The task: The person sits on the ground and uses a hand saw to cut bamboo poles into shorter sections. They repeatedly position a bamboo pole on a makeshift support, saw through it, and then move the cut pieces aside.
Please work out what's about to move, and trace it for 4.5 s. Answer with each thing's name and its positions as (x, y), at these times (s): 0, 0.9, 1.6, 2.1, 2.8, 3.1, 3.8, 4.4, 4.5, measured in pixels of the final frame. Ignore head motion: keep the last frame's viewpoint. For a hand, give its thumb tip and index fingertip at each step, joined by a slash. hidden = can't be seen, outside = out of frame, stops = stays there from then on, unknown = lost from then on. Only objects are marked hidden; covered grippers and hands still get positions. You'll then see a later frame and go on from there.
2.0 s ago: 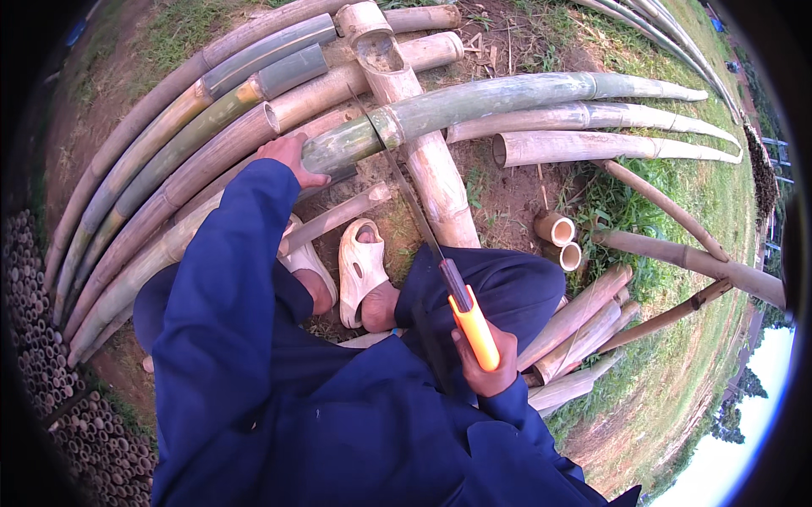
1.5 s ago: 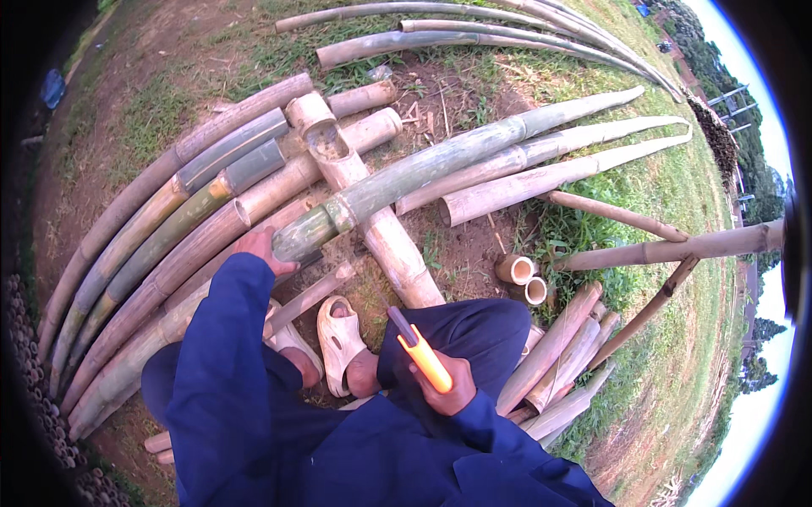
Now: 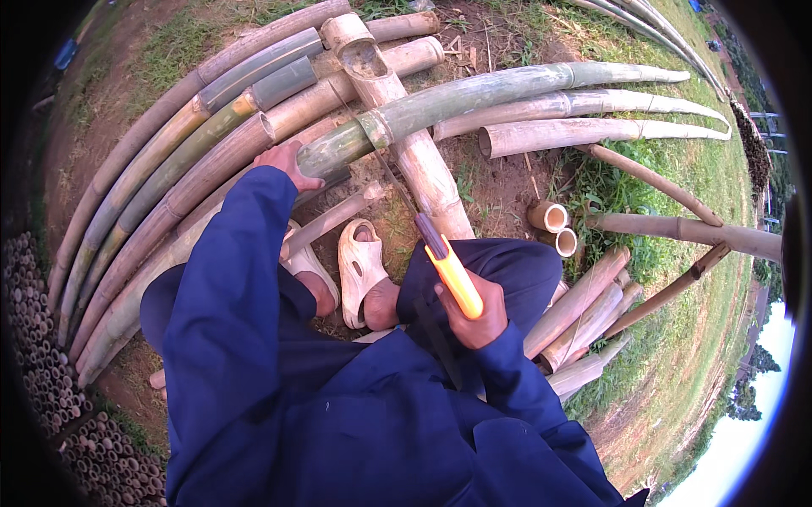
hand saw with orange handle: (421, 222) (452, 262) (402, 179) (415, 198) (447, 260) (443, 256) (411, 206) (418, 214) (448, 264)
right hand: (446, 293)/(448, 280) (471, 325)/(470, 305) (419, 247)/(424, 239) (435, 263)/(438, 256) (469, 332)/(468, 313) (464, 325)/(463, 303) (427, 270)/(431, 258) (439, 281)/(444, 273) (468, 333)/(470, 309)

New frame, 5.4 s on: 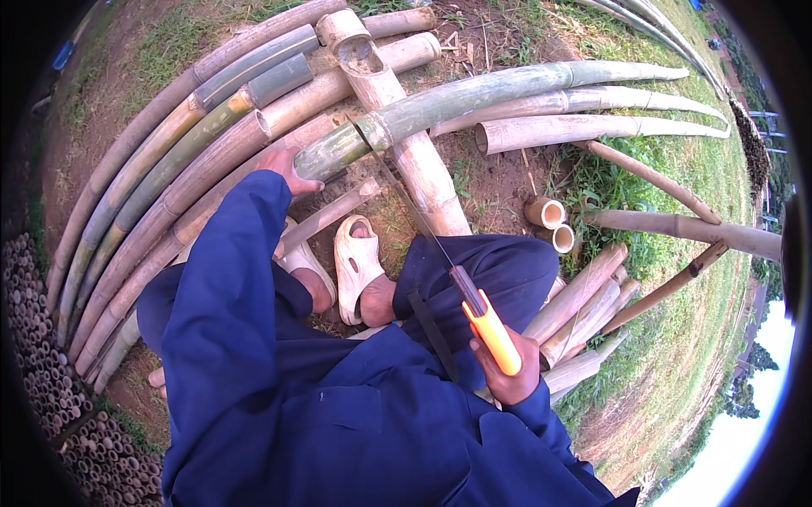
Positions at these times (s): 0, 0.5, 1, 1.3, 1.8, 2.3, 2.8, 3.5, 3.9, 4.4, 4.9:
hand saw with orange handle: (454, 269) (450, 265) (423, 222) (456, 278) (464, 265) (612, 273) (570, 317) (561, 295) (571, 262) hidden hidden
long green bamboo pole: (480, 91) (483, 94) (489, 97) (482, 99) (494, 96) (517, 94) stops
pale green bamboo section: hidden hidden hidden hidden hidden (183, 256) (300, 188) (182, 303) (182, 303) (182, 303) (181, 293)
left hand: (317, 188)/(300, 151) (320, 190)/(302, 153) (321, 190)/(305, 157) (321, 193)/(304, 160) (311, 180)/(288, 143) (313, 214)/(293, 182) (307, 202)/(288, 177) (140, 181)/(133, 183) (211, 291)/(213, 304) (213, 320)/(218, 325) (190, 303)/(210, 304)
right hand: (475, 341)/(476, 318) (463, 321)/(465, 306) (439, 289)/(444, 277) (472, 338)/(472, 318) (493, 346)/(495, 327) (587, 356)/(585, 361) (543, 366)/(549, 360) (521, 342)/(522, 333) (391, 210)/(391, 195) (371, 172)/(381, 162) (368, 147)/(377, 145)

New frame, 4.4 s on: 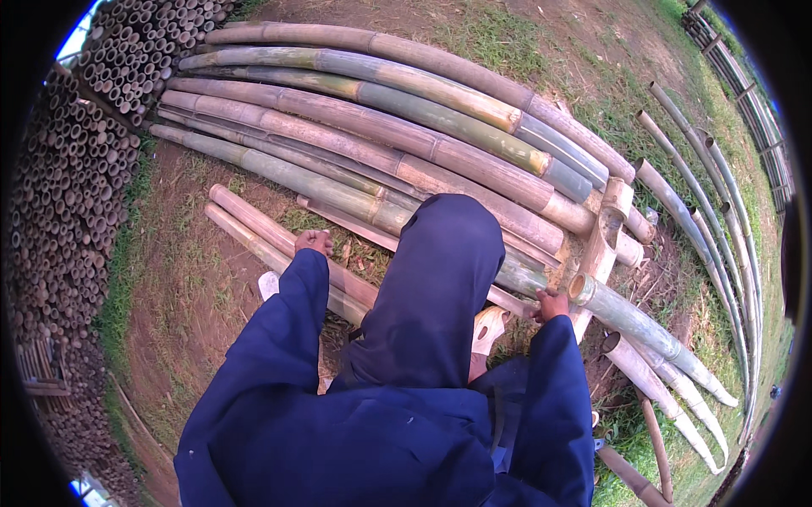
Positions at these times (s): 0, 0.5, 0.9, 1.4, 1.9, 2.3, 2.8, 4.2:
pale green bamboo section: (343, 198) (354, 191) (399, 172) (409, 200) (462, 125) (538, 88) (553, 71) (548, 42)
brown weathered bamboo pole: (381, 129) (381, 129) (381, 129) (381, 129) (381, 129) (381, 129) (381, 129) (442, 175)
left hand: (326, 228)/(322, 235) (331, 197)/(335, 215) (322, 157)/(339, 178) (363, 167)/(369, 171) (405, 67)/(402, 78) (395, 81)/(391, 73) (327, 213)/(323, 202) (385, 140)/(384, 146)
right hand: (537, 289)/(542, 289) (562, 279)/(562, 282) (633, 265)/(631, 266) (650, 339)/(646, 339) (657, 340)/(653, 339) (666, 251)/(663, 255) (674, 192)/(671, 192) (668, 320)/(661, 324)

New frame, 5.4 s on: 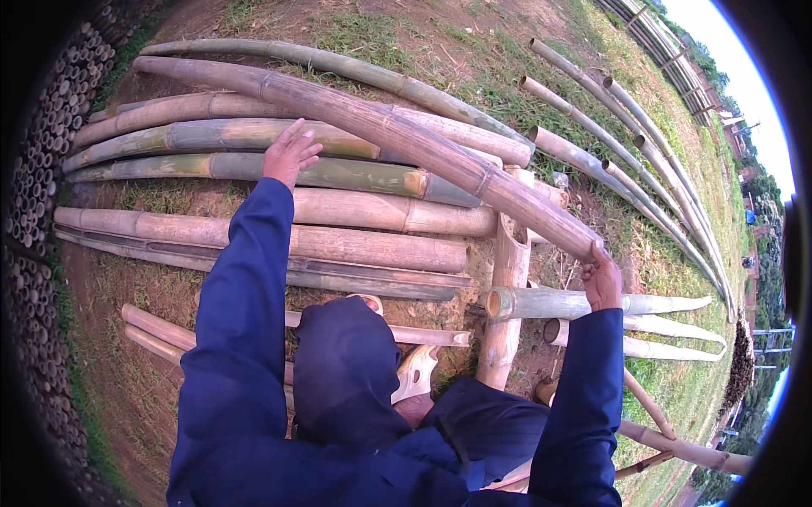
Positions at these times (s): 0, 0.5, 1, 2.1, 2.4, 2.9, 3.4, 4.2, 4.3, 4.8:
brown weathered bamboo pole: (387, 131) (377, 81) stops
thick pale tan bamboo pole: (292, 241) (292, 241) (272, 239) (312, 255) (347, 233) (390, 109) (417, 78) stops
grey-green bamboo pole: (292, 276) (292, 276) (292, 276) (292, 276) (292, 276) (292, 276) (292, 276) (261, 267) (254, 266) (276, 273)
left hand: (307, 133)/(302, 123) (246, 273)/(238, 265) (260, 282)/(255, 274) (238, 239)/(256, 233) (256, 201)/(263, 204) (285, 149)/(285, 136) (305, 289)/(296, 264) (237, 318)/(226, 311) (211, 307)/(206, 306) (201, 246)/(212, 242)
right hand: (598, 241)/(591, 240) (513, 210)/(515, 204) (460, 244)/(460, 251) (604, 315)/(602, 320) (601, 332)/(599, 336) (595, 194)/(597, 201) (498, 253)/(495, 262) (435, 291)/(435, 276) (440, 292)/(441, 270) (543, 312)/(547, 285)

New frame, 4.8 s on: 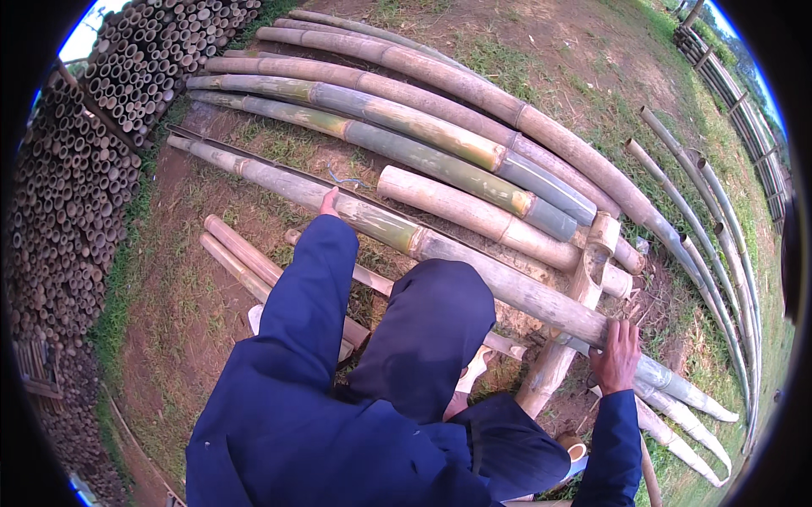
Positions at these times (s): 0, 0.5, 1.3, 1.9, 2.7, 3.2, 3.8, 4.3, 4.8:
long green bamboo pole: (660, 378) (660, 378) (660, 378) (660, 378) (658, 385) (665, 393) (650, 337) (589, 314) (613, 332)
grey-green bamboo pole: (393, 231) (456, 194) (534, 131) stops
left hand: (331, 186)/(339, 190) (398, 128)/(404, 141) (435, 320)/(449, 259) (488, 288)/(498, 256) (589, 350)/(605, 316) (576, 350)/(596, 325) (438, 206)/(466, 172) (345, 205)/(370, 173) (531, 260)/(550, 231)
right hand: (600, 351)/(612, 324) (609, 373)/(630, 348) (613, 284)/(619, 269) (571, 450)/(584, 445) (551, 452)/(558, 452) (550, 451)/(555, 451) (548, 456)/(554, 455) (556, 456)/(572, 453) (554, 440)/(563, 440)

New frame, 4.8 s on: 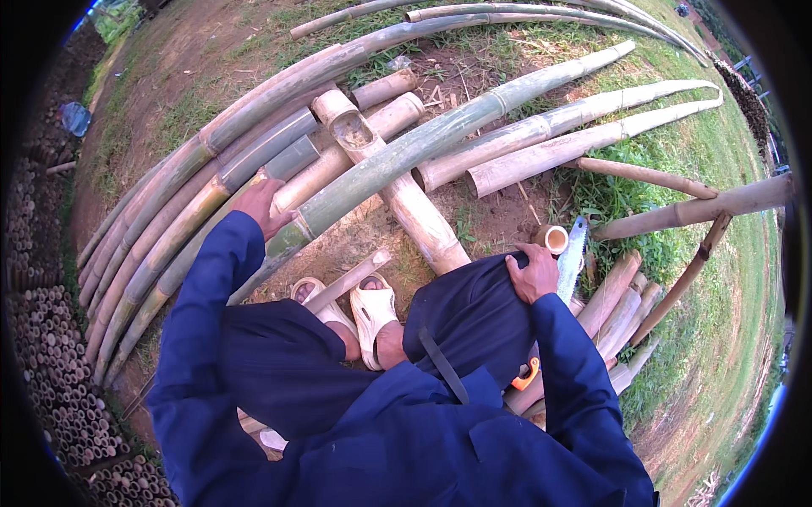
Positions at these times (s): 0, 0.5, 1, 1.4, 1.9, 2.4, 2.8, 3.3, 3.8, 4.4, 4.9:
long green bamboo pole: (412, 148) (439, 133) (381, 156) (338, 173) (317, 191) (343, 223) (340, 250) (346, 255) (336, 274) (334, 275) (341, 267)
long thin bamboo strip: (224, 285) (224, 285) (224, 285) (224, 285) (224, 285) (224, 285) (224, 285) (224, 285) (196, 315) (194, 323) (186, 324)
left hand: (288, 215)/(274, 182) (369, 207)/(345, 176) (303, 237)/(284, 208) (187, 336)/(173, 304) (197, 325)/(168, 281) (244, 305)/(235, 282) (255, 312)/(245, 296) (273, 308)/(262, 292) (277, 314)/(269, 300) stops
right hand: (509, 259)/(518, 247) (511, 258)/(520, 248) (516, 260)/(526, 249) (515, 257)/(523, 245) (516, 259)/(523, 233) (508, 257)/(515, 220) (411, 228)/(404, 181) (356, 234)/(338, 198) (323, 229)/(314, 214) (325, 231)/(316, 216) (314, 216)/(307, 215)

